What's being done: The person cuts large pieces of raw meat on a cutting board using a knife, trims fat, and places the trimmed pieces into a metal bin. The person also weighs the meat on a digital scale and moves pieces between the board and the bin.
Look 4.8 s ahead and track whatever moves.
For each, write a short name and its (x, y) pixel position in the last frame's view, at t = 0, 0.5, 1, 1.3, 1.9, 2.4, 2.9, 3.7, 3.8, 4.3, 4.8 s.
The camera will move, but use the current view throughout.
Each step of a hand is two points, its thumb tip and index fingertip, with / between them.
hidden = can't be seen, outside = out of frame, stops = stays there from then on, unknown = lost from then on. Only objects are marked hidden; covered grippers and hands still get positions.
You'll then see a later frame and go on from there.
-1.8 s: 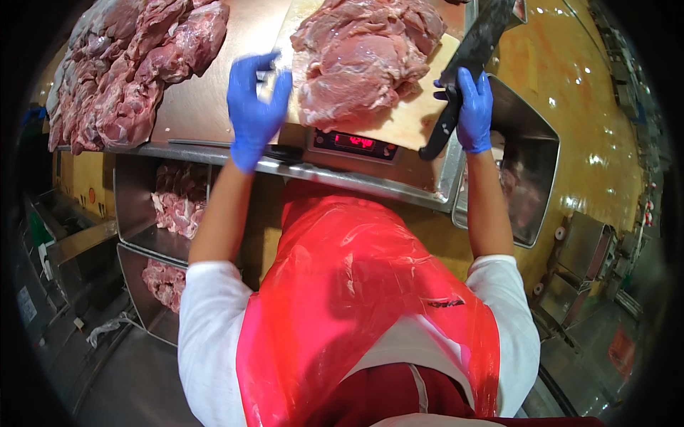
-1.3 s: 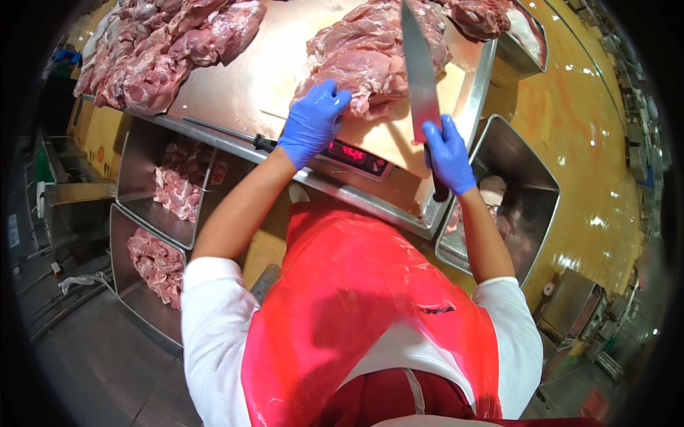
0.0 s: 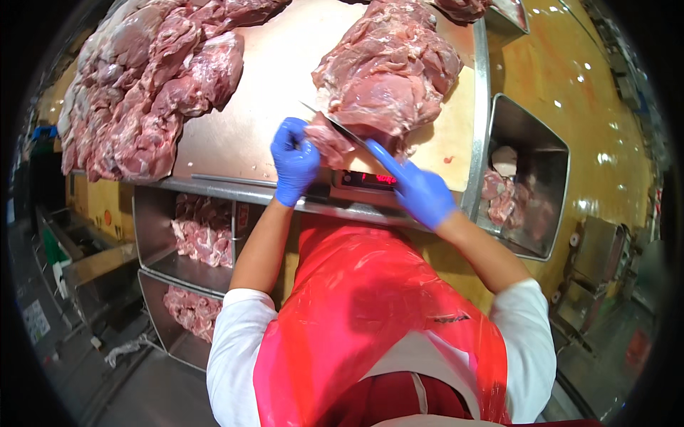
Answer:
large black-handled knife: (358, 142) (378, 187) (348, 130) (408, 179) (275, 119) (496, 149) (489, 177) (425, 95) (423, 89) (448, 67) (355, 120)
large boneless cut of raw meat: (387, 80) (387, 80) (387, 80) (387, 80) (387, 80) (387, 80) (387, 80) (373, 87) (372, 86) (381, 84) (399, 96)
long strip of meat: (327, 140) (280, 111) (269, 90) (173, 120) (62, 208) hidden hidden hidden hidden hidden hidden
left hand: (301, 133)/(298, 134) (257, 102)/(250, 107) (238, 72)/(239, 78) (128, 134)/(137, 128) (48, 210)/(44, 198) (267, 210)/(266, 206) (254, 168)/(251, 155) (354, 53)/(345, 46) (346, 63)/(336, 61) (329, 64)/(322, 57) (329, 100)/(326, 96)
right hand: (404, 182)/(377, 143) (414, 233)/(399, 181) (382, 190)/(359, 141) (451, 222)/(430, 183) (279, 127)/(279, 94) (494, 141)/(513, 119) (482, 195)/(497, 174) (415, 93)/(413, 89) (416, 87)/(416, 82) (445, 85)/(446, 80) (369, 150)/(367, 104)

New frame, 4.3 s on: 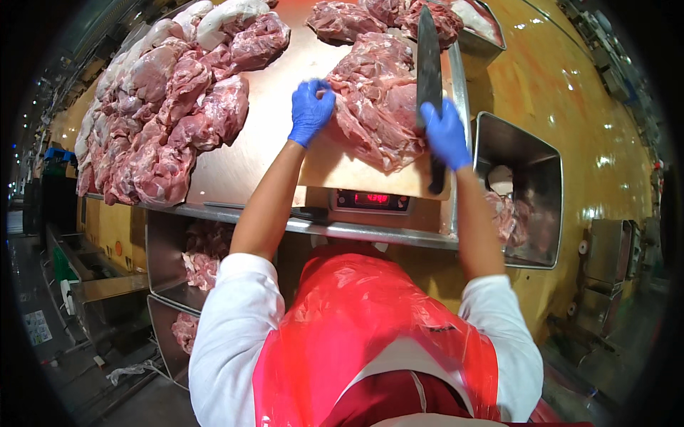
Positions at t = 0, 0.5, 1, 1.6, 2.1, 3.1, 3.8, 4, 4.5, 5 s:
large black-handled knife: (431, 94) (355, 142) (391, 192) (351, 146) (400, 127) (370, 121) (380, 159) (373, 152) (484, 192) (448, 153)
large boneless cut of raw meat: (376, 112) (390, 121) (390, 123) (390, 123) (390, 123) (396, 112) (388, 114) stops
small meat trimming: hidden hidden hidden (340, 155) (185, 177) (200, 186) (200, 186) (200, 186) (200, 186) (183, 205)
small meat scrap: hidden hidden hidden hidden hidden hidden hidden (349, 148) (185, 228) hidden
left hand: (334, 97)/(329, 91) (335, 128)/(332, 124) (326, 108)/(326, 105) (333, 166)/(336, 162) (193, 187)/(187, 178) (357, 157)/(352, 148) (357, 158)/(351, 159) (350, 154)/(344, 156) (208, 219)/(196, 216) (192, 210)/(192, 211)
right hand: (428, 109)/(431, 107) (367, 168)/(364, 129) (425, 242)/(403, 195) (376, 193)/(362, 151) (405, 143)/(413, 123) (383, 147)/(386, 122) (410, 184)/(382, 153) (420, 187)/(388, 158) (487, 214)/(488, 209) (440, 184)/(444, 182)

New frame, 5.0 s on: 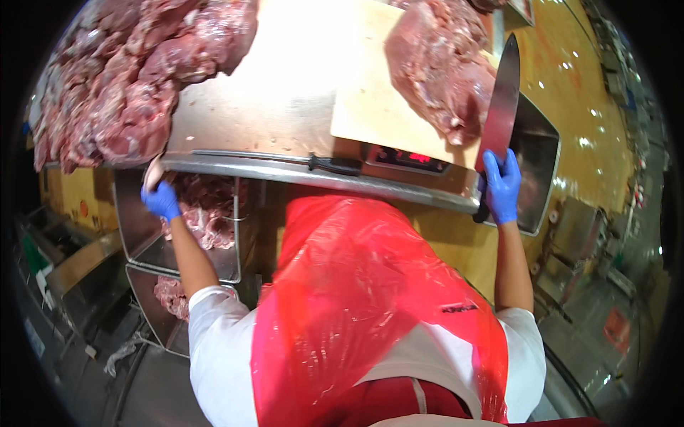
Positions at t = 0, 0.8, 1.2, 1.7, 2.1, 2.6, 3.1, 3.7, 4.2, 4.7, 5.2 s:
large black-handled knife: (497, 128) (483, 108) (496, 117) (495, 170) (462, 121) (427, 108) (517, 150) (500, 116) (544, 74) (447, 118) (432, 110)
large boneless cut of raw meat: (440, 75) (445, 68) (458, 79) (458, 79) (473, 81) (494, 89) (494, 89) (447, 85) (454, 87) stops
left hand: (159, 171)/(159, 171) (440, 7)/outside (428, 135)/(426, 131) (416, 150)/(415, 150) (427, 136)/(426, 132) (413, 129)/(409, 132) (274, 112)/(254, 94) (406, 46)/(392, 31) (345, 60)/(329, 43) (353, 48)/(355, 40) (401, 115)/(403, 103)
right hand: (485, 157)/(486, 155) (481, 105)/(476, 103) (485, 134)/(483, 131) (513, 186)/(507, 165) (472, 152)/(481, 117) (464, 148)/(450, 121) (504, 174)/(502, 169) (500, 110)/(492, 111) (544, 65)/(538, 67) (447, 156)/(465, 126) (430, 159)/(449, 123)

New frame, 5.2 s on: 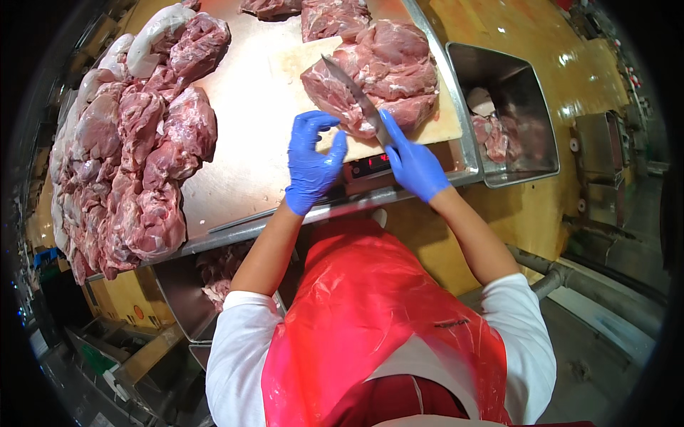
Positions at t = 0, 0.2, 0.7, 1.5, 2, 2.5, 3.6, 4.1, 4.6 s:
large black-handled knife: (369, 110) (420, 168) (423, 119) (407, 168) (446, 142) (423, 62) (396, 154) (434, 121) (424, 8)
wide flap of meat: hidden hidden (319, 81) (312, 104) (313, 109) (330, 118) (303, 94) (214, 162) hidden
left hand: (339, 132)/(333, 121) (327, 115)/(322, 106) (344, 125)/(339, 119) (296, 121)/(290, 107) (311, 91)/(301, 63) (339, 139)/(332, 121) (287, 85)/(283, 72) (195, 184)/(183, 181) (273, 226)/(242, 227)
right hand: (393, 152)/(388, 112) (444, 189)/(424, 155) (435, 160)/(442, 119) (436, 209)/(429, 160) (443, 141)/(437, 146) (420, 67)/(418, 73) (444, 204)/(413, 156) (442, 131)/(430, 104) outside/(394, 3)

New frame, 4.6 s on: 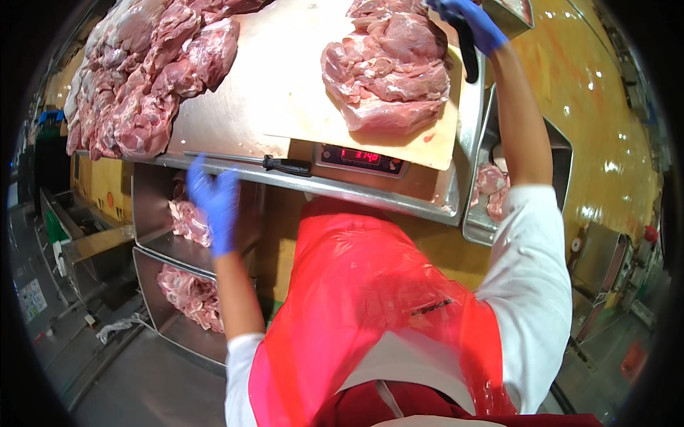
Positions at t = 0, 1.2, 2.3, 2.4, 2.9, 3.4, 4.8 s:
large black-handled knife: (462, 27) (370, 88) (354, 92) (367, 117) (412, 148) (350, 105) (505, 106)
thin slice of meat: hidden hidden (333, 98) (335, 102) (309, 102) (322, 94) hidden
left hand: (227, 180)/(202, 169) (316, 148)/(315, 139) (348, 114)/(325, 102) (348, 115)/(328, 107) (297, 104)/(285, 92) (301, 92)/(299, 79) (330, 37)/(331, 27)
right hand: (439, 8)/(432, 12) (393, 126)/(391, 84) (375, 119)/(370, 75) (398, 148)/(380, 107) (458, 188)/(438, 141) (376, 158)/(361, 109) (505, 100)/(492, 87)

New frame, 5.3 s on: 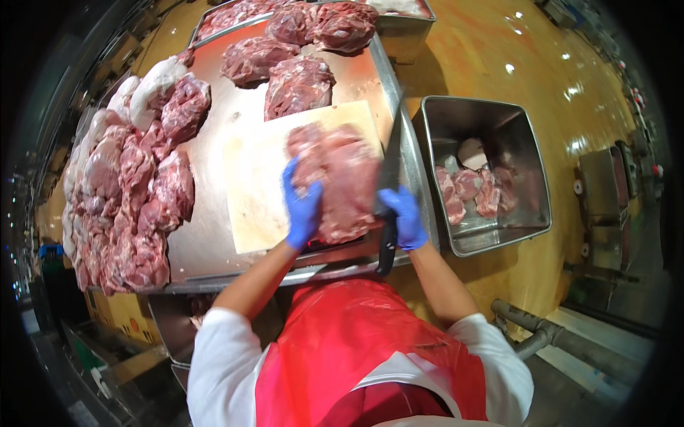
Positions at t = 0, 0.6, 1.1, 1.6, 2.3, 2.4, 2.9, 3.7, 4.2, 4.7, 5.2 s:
large black-handled knife: (390, 181) (475, 242) (475, 234) (476, 271) (499, 258) (495, 243) (453, 184) (328, 149) (403, 175) (387, 152) (320, 147)
large boneless cut of raw meat: (337, 181) (346, 27) stops
large boneless cut of raw meat: (298, 86) (298, 86) (324, 92) (349, 86) (331, 9) (331, 52) (285, 164) (277, 174) stops
left hand: (319, 182)/(297, 161) (267, 105)/(259, 112) (306, 94)/(310, 105) (329, 73)/(322, 68) outside (291, 10)/outside (271, 144)/(271, 134) (221, 152)/(226, 138) (177, 196)/(180, 183) (174, 221)/(172, 205) (307, 242)/(310, 229)
right hand: (381, 192)/(377, 176) (490, 232)/(489, 230) (470, 234)/(470, 230) (471, 270)/(469, 266) (497, 255)/(493, 251) (494, 242)/(489, 238) (449, 188)/(443, 185) (322, 156)/(314, 160) (404, 174)/(390, 175) (383, 149)/(379, 148) (317, 173)/(315, 161)

